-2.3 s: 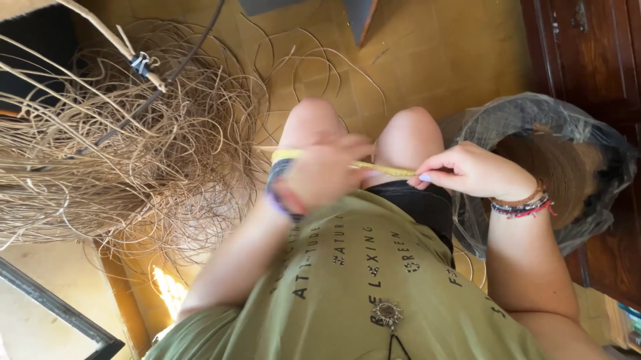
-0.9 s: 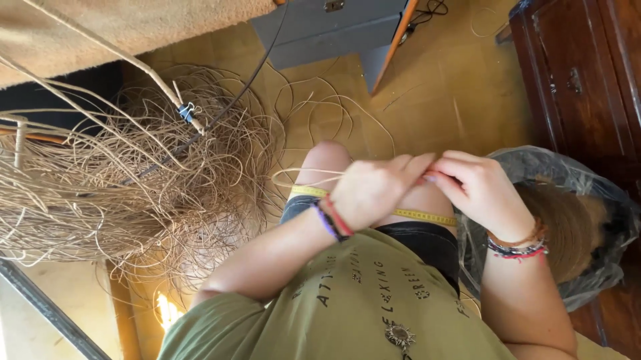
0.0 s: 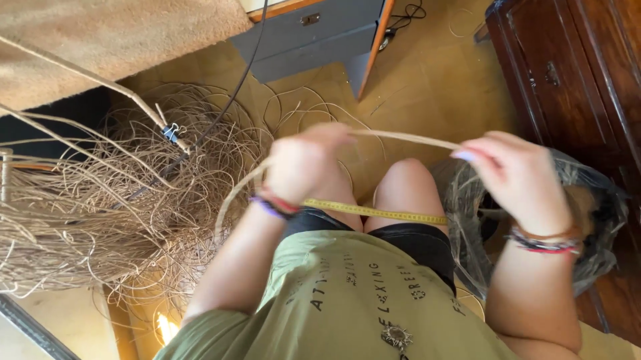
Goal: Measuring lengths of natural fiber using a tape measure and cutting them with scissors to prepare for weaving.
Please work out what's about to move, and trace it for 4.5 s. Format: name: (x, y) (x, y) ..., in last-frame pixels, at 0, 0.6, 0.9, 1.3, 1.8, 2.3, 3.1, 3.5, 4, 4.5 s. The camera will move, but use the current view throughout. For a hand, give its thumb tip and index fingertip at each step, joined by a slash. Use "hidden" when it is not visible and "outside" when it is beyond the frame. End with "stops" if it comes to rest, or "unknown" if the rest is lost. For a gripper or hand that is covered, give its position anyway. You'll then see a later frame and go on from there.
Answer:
length of tan fiber cord: (391, 135) (399, 165) (377, 152) (403, 157) (382, 128) (371, 139) (387, 142) (319, 182) (384, 150) (392, 148)
left hand: (332, 146)/(348, 131) (367, 169)/(364, 174) (332, 156)/(324, 155) (397, 166)/(395, 175) (388, 127)/(403, 154) (238, 89)/(256, 103) (299, 142)/(296, 138) (411, 178)/(408, 162) (321, 153)/(313, 154) (387, 161)/(385, 163)
right hand: (463, 155)/(462, 150) (431, 169)/(430, 166) (460, 165)/(457, 162) (427, 158)/(421, 155) (399, 150)/(386, 131) (505, 169)/(498, 170) (514, 164)/(509, 170) (430, 176)/(426, 171) (485, 163)/(485, 169) (430, 152)/(425, 149)

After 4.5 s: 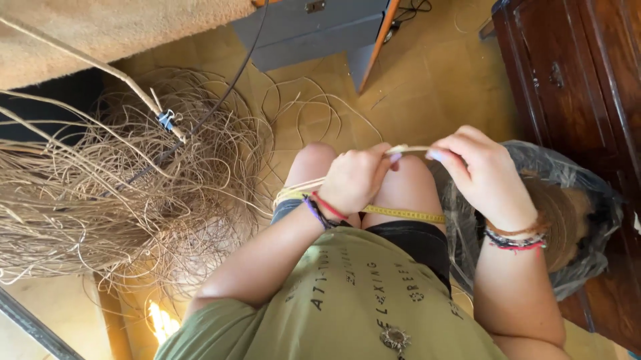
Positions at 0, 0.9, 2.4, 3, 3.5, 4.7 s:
length of tan fiber cord: (399, 150) (374, 141) (374, 156) (401, 148) (405, 150) (328, 165)
left hand: (392, 163)/(390, 165) (242, 88)/(262, 103) (360, 160)/(359, 151) (401, 160)/(397, 165) (422, 158)/(421, 176) (417, 175)/(431, 134)
right hand: (437, 155)/(432, 153) (496, 170)/(497, 181) (443, 173)/(443, 176) (431, 152)/(431, 146) (426, 130)/(407, 138) (417, 178)/(420, 173)

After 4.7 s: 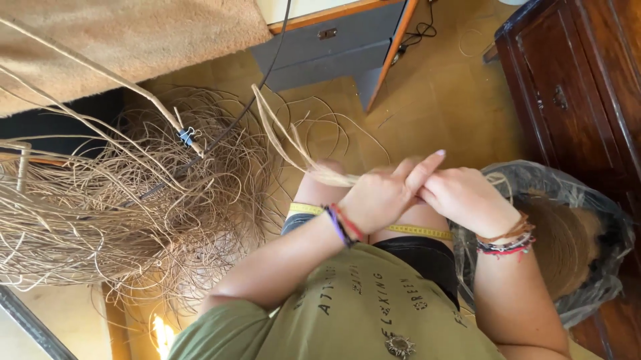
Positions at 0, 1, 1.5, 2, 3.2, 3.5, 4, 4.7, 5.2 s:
yellow tape measure: (393, 228) (393, 228) (393, 228) (369, 212) outside hidden hidden hidden hidden
length of tan fiber cord: (335, 178) (390, 157) (328, 181) (383, 145) outside outside outside outside outside
left hand: (422, 188)/(435, 149) (335, 166)/(339, 157) (408, 198)/(420, 138) (375, 156)/(367, 153) outside outside unknown
right hand: (422, 191)/(425, 186) (476, 179)/(477, 181) (426, 182)/(426, 184) (390, 220)/(391, 198) outside outside unknown

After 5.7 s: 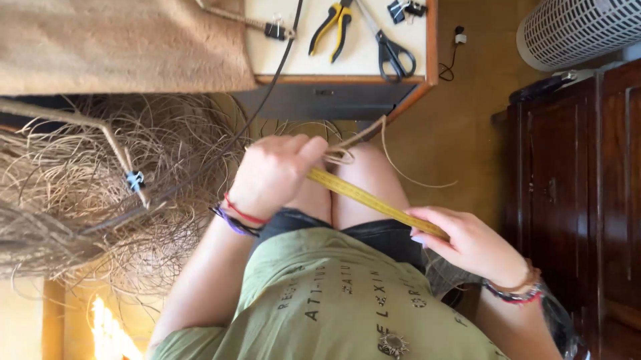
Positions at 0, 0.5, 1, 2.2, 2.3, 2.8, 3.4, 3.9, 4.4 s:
yellow tape measure: (366, 198) (304, 282) (245, 290) (310, 226) stops
length of tan fiber cord: (339, 155) (323, 204) (274, 213) (320, 159) (329, 165) (334, 200) (330, 174) (332, 174) (333, 156)
black-handled scissors: (383, 40) (383, 40) (383, 40) (395, 175) (372, 214) (346, 201) (390, 129) (346, 96) (346, 96)
left hand: (320, 154)/(314, 149) (309, 190)/(302, 191) (253, 216)/(258, 219) (315, 169)/(314, 169) (318, 175)/(322, 167) (328, 200)/(329, 205) (329, 184)/(350, 169) (332, 179)/(332, 195) (346, 169)/(350, 148)
right hand: (417, 242)/(409, 212) (346, 234)/(331, 224) (322, 246)/(312, 235) (390, 197)/(395, 168) (385, 242)/(381, 211) (359, 229)/(362, 213) (420, 147)/(422, 121) (357, 174)/(344, 134) (383, 169)/(366, 160)

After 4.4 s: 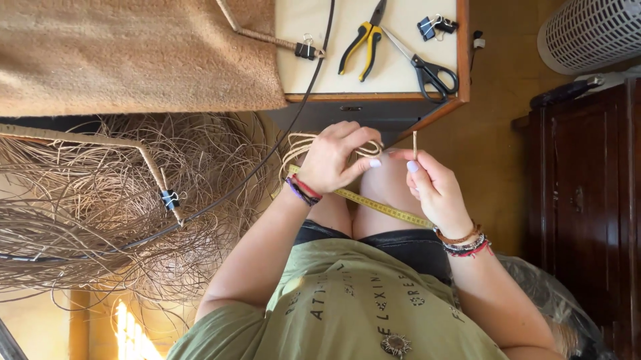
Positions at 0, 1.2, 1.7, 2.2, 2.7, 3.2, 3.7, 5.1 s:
length of tan fiber cord: (365, 149) (401, 148) (404, 164) (401, 160) (365, 136) (323, 179) (405, 143) (346, 166)
left hand: (381, 159)/(384, 139) (398, 159)/(402, 156) (409, 161)/(415, 151) (404, 154)/(404, 153) (248, 106)/(256, 107) (416, 177)/(406, 173) (335, 127)/(317, 85) (432, 202)/(464, 143)
right hand: (415, 162)/(397, 154) (423, 157)/(405, 151) (403, 175)/(390, 199) (408, 169)/(415, 199) (487, 158)/(479, 158) (429, 181)/(428, 178) (480, 168)/(478, 160) (449, 196)/(447, 185)

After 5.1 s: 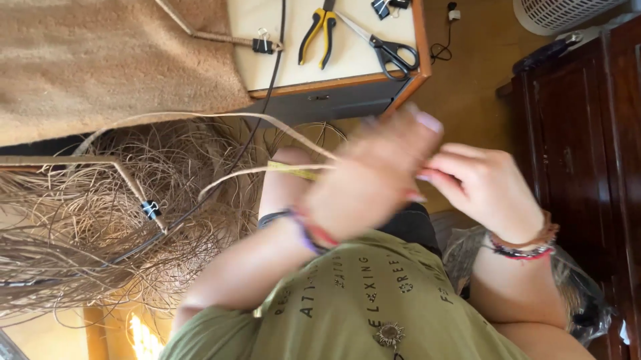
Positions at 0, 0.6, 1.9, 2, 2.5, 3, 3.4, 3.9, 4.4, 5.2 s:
length of tan fiber cord: (322, 163) (419, 154) (413, 127) (400, 144) (417, 164) (417, 147) (293, 161) (395, 132) (408, 177) (316, 178)
left hand: (413, 187)/(433, 124) (399, 166)/(410, 101) (311, 137)/(311, 131) (359, 145)/(361, 98) (396, 163)/(392, 161) (329, 151)/(327, 148) (373, 161)/(385, 152) (283, 131)/(283, 125) (371, 184)/(385, 173) (402, 185)/(399, 178)
right hand: (430, 178)/(426, 168) (446, 164)/(443, 160) (509, 146)/(509, 142) (469, 161)/(468, 157) (447, 173)/(440, 143) (506, 151)/(498, 141) (411, 181)/(410, 137) (514, 155)/(509, 152) (429, 184)/(429, 177) (424, 183)/(423, 180)

